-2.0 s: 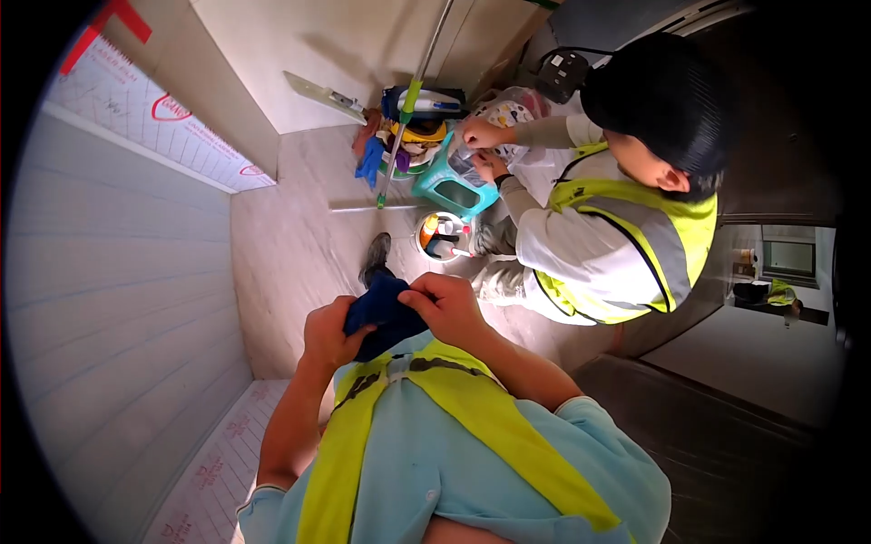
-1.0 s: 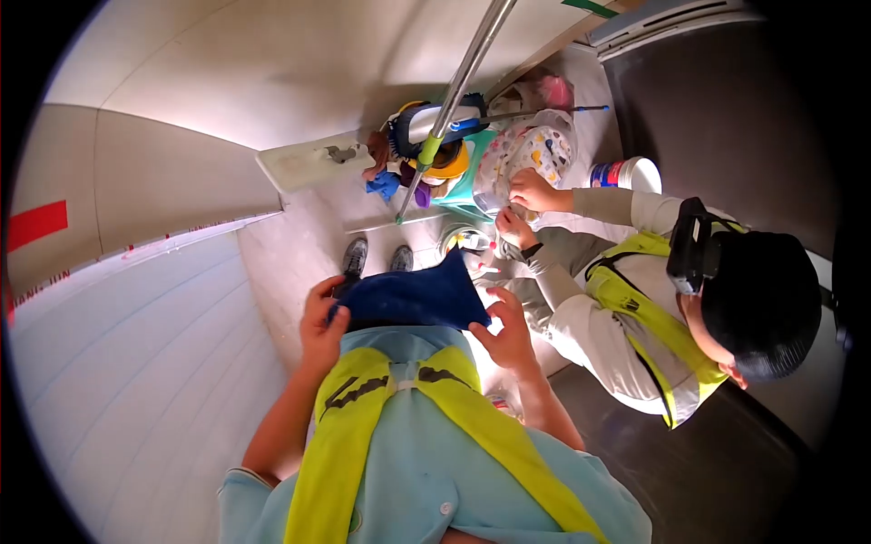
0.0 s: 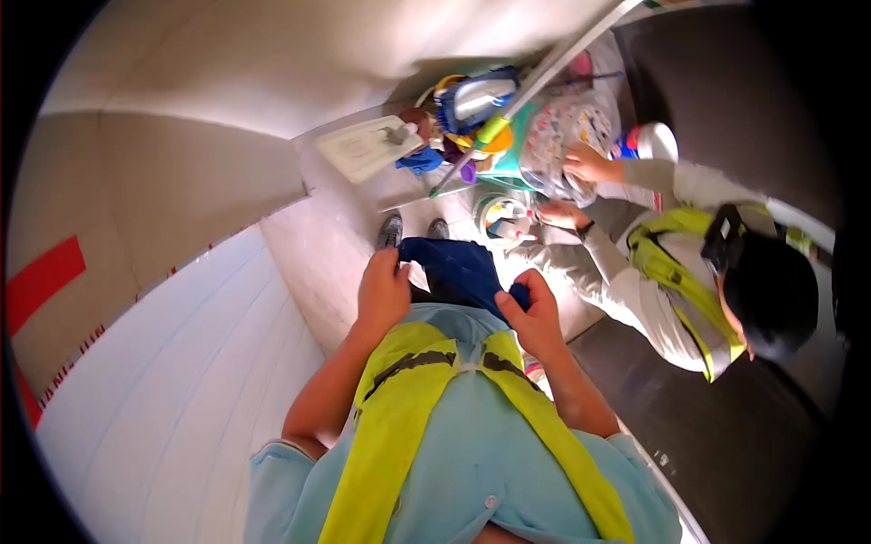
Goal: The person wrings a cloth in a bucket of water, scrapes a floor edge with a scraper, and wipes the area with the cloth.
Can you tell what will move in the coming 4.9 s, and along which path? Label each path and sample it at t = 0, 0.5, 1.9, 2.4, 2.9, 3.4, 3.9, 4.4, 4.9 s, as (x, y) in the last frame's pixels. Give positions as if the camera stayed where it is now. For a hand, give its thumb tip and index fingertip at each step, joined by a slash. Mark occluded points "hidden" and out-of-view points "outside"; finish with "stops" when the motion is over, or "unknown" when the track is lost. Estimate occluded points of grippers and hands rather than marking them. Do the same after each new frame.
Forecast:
dark blue cloth: (456, 271) (539, 339) (632, 419) (673, 384) (715, 358) (703, 356) (697, 356) (709, 369) (702, 358)
left hand: (397, 258)/(393, 250) (394, 249)/(387, 266) (619, 438)/(627, 429) (681, 388)/(681, 383) (582, 414)/(580, 417) (600, 390)/(593, 392) (584, 382)/(578, 375) (588, 374)/(580, 371) (572, 382)/(559, 380)
right hand: (496, 298)/(513, 294) (540, 365)/(552, 360) (630, 429)/(628, 419) (678, 392)/(674, 383) (725, 354)/(720, 351) (714, 351)/(706, 348) (708, 354)/(701, 347) (716, 373)/(710, 363) (717, 358)/(707, 351)

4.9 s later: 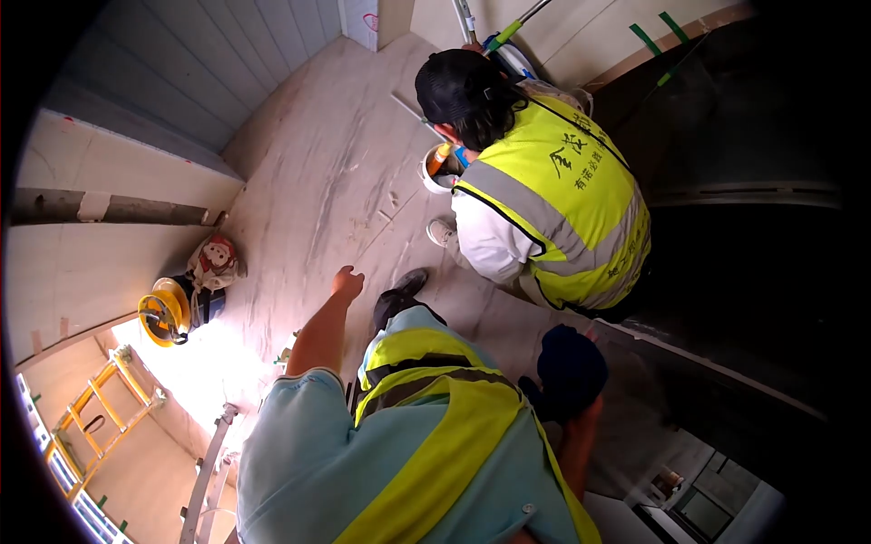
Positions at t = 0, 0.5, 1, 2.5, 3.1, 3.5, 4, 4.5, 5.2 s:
dark blue cloth: (569, 371) (557, 384) (538, 407) (520, 433) (515, 442) (541, 450) (614, 441) (616, 418) (617, 391)
left hand: (362, 275)/(352, 267) (377, 291)/(372, 283) (371, 286)/(366, 278) (369, 292)/(362, 290) (359, 295)/(358, 291) (452, 322)/(447, 313) (615, 424)/(608, 420) (557, 345)/(549, 331) (622, 395)/(621, 381)
right hand: (599, 384)/(583, 365) (584, 400)/(572, 382) (562, 423)/(553, 406) (544, 432)/(535, 420) (534, 450)/(528, 434) (553, 452)/(545, 444) (603, 471)/(611, 457) (536, 494)/(532, 492) (577, 481)/(576, 481)

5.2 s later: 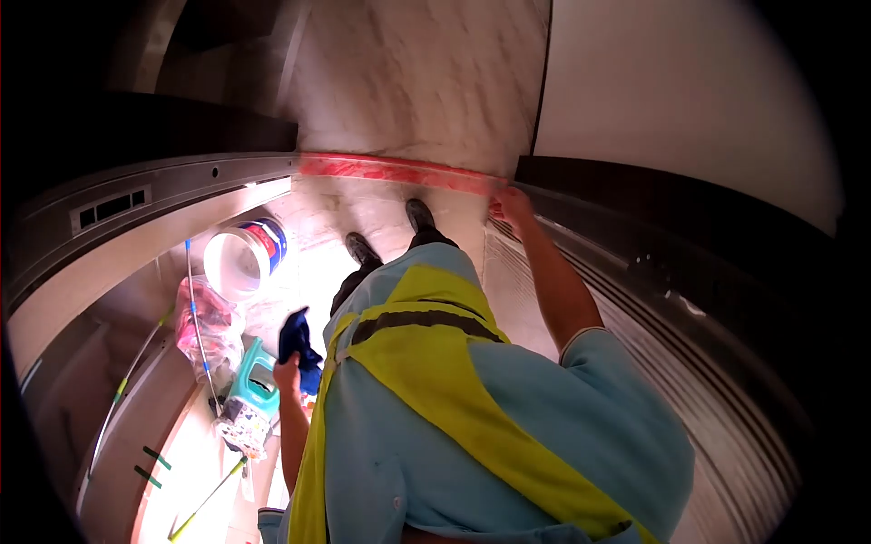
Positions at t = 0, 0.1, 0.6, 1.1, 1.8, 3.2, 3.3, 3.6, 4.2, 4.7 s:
dark blue cloth: (298, 348) (316, 365) (361, 380) (375, 398) (419, 416) (447, 432) (431, 425) (374, 398) (394, 432) (396, 412)
left hand: (296, 352)/(288, 357) (318, 368)/(310, 374) (367, 382)/(367, 388) (372, 399)/(377, 401) (414, 418)/(424, 414) (443, 437)/(448, 427) (428, 430)/(432, 419) (373, 405)/(368, 393) (391, 439)/(389, 428) (392, 419)/(389, 407)
right hand: (494, 195)/(493, 202) (499, 187)/(498, 195) (486, 192)/(490, 199) (427, 212)/(431, 219) (247, 329)/(248, 328) (364, 470)/(361, 465) (369, 473)/(366, 469) (396, 484)/(394, 480) (414, 484)/(412, 481) (413, 481)/(410, 477)

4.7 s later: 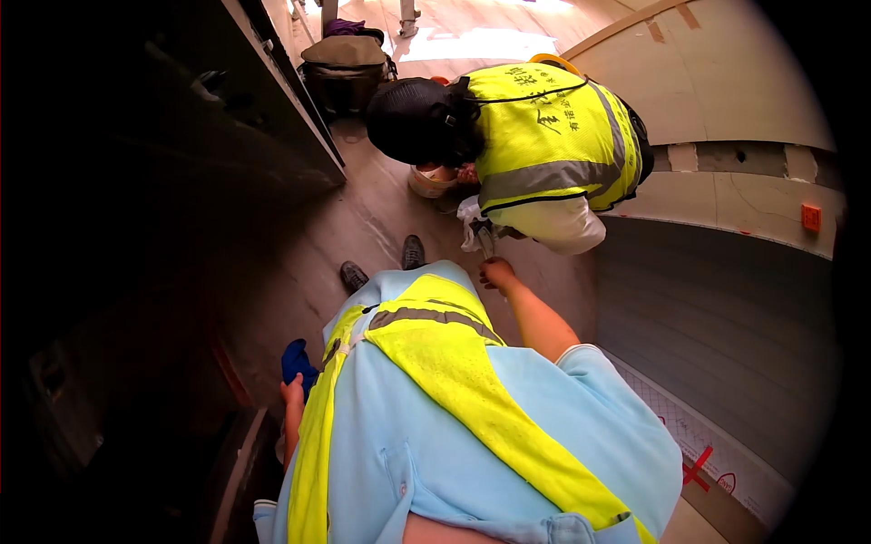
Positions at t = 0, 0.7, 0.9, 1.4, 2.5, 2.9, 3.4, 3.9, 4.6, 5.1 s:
dark blue cloth: (298, 364) (282, 341) (284, 340) (286, 344) (335, 383) (292, 388) (226, 393) (164, 344) (195, 346) (194, 347)
yellow scraper: hidden hidden hidden (358, 141) (292, 218) (250, 244) (166, 291) (159, 305) (193, 312) (199, 319)
left hand: (299, 373)/(292, 375) (283, 350)/(275, 354) (286, 350)/(279, 353) (287, 353)/(280, 357) (331, 381)/(331, 390) (293, 389)/(299, 394) (226, 397)/(231, 401) (165, 351)/(169, 353) (191, 348)/(192, 350) (189, 348)/(189, 349)
right hand: (479, 265)/(480, 266) (463, 261)/(465, 263) (458, 260)/(460, 262) (414, 208)/(433, 195) (303, 217)/(305, 212) (247, 242)/(249, 233) (162, 287)/(161, 285) (152, 303)/(151, 303) (187, 312)/(185, 315) (191, 317)/(190, 319)

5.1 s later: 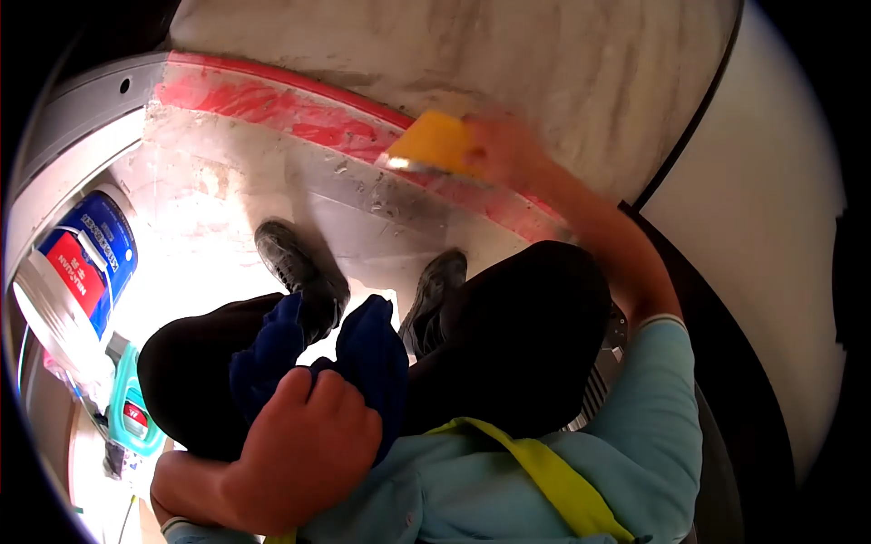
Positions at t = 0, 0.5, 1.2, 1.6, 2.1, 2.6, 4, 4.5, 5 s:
dark blue cloth: (333, 364) (309, 378) (295, 418) (290, 429) (277, 433) (258, 433) (248, 429) (250, 429) (258, 433)
yellow scraper: (435, 144) (429, 72) (353, 27) (282, 84) (285, 14) (218, 19) (163, 54) (171, 45) (253, 31)
left hand: (346, 438)/(339, 437) (333, 454)/(325, 452) (327, 477)/(319, 476) (321, 485)/(314, 483) (308, 483)/(303, 477) (289, 483)/(288, 475) (275, 478)/(276, 472) (279, 479)/(279, 474) (288, 483)/(288, 476)
right hand: (469, 151)/(470, 130) (445, 79)/(457, 60) (355, 24)/(365, 0) (282, 86)/(283, 59) (275, 12)/outside (210, 23)/outside (179, 43)/(181, 36) (196, 32)/(188, 24) (245, 35)/(246, 12)

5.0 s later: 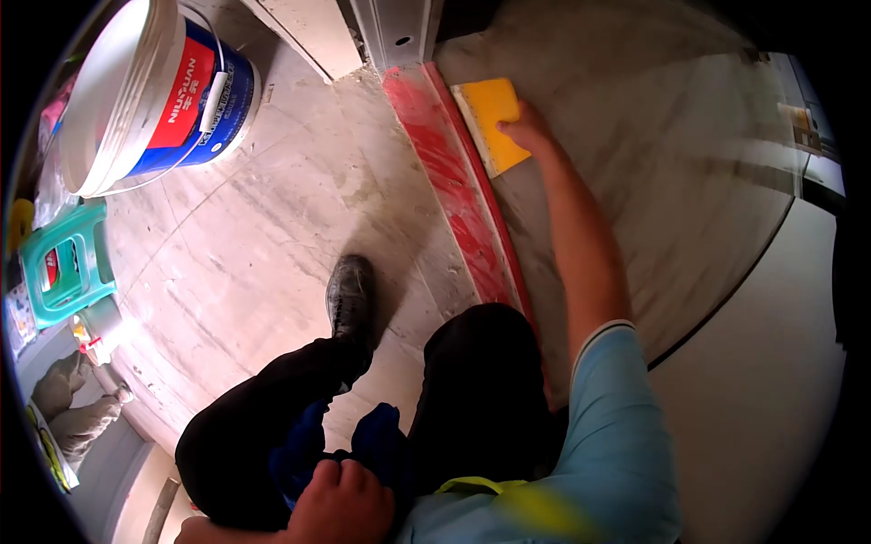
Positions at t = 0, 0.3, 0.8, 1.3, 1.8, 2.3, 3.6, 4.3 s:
dark blue cloth: (347, 449) (364, 453) (398, 453) (440, 442) (460, 425) (471, 431) (475, 435) (489, 426)
yellow scraper: (491, 124) (497, 148) (540, 209) (532, 275) (562, 339) (584, 340) (582, 384) (563, 388)
left hand: (373, 509)/(365, 502) (388, 512)/(380, 504) (411, 517)/(405, 511) (436, 512)/(438, 499) (446, 496)/(452, 475) (459, 494)/(462, 474) (459, 491)/(467, 463) (476, 482)/(481, 456)
right hand: (493, 126)/(503, 109) (512, 158)/(524, 140) (550, 221)/(562, 206) (550, 291)/(558, 275) (569, 351)/(576, 338) (583, 356)/(591, 345) (582, 399)/(588, 388) (570, 401)/(578, 390)

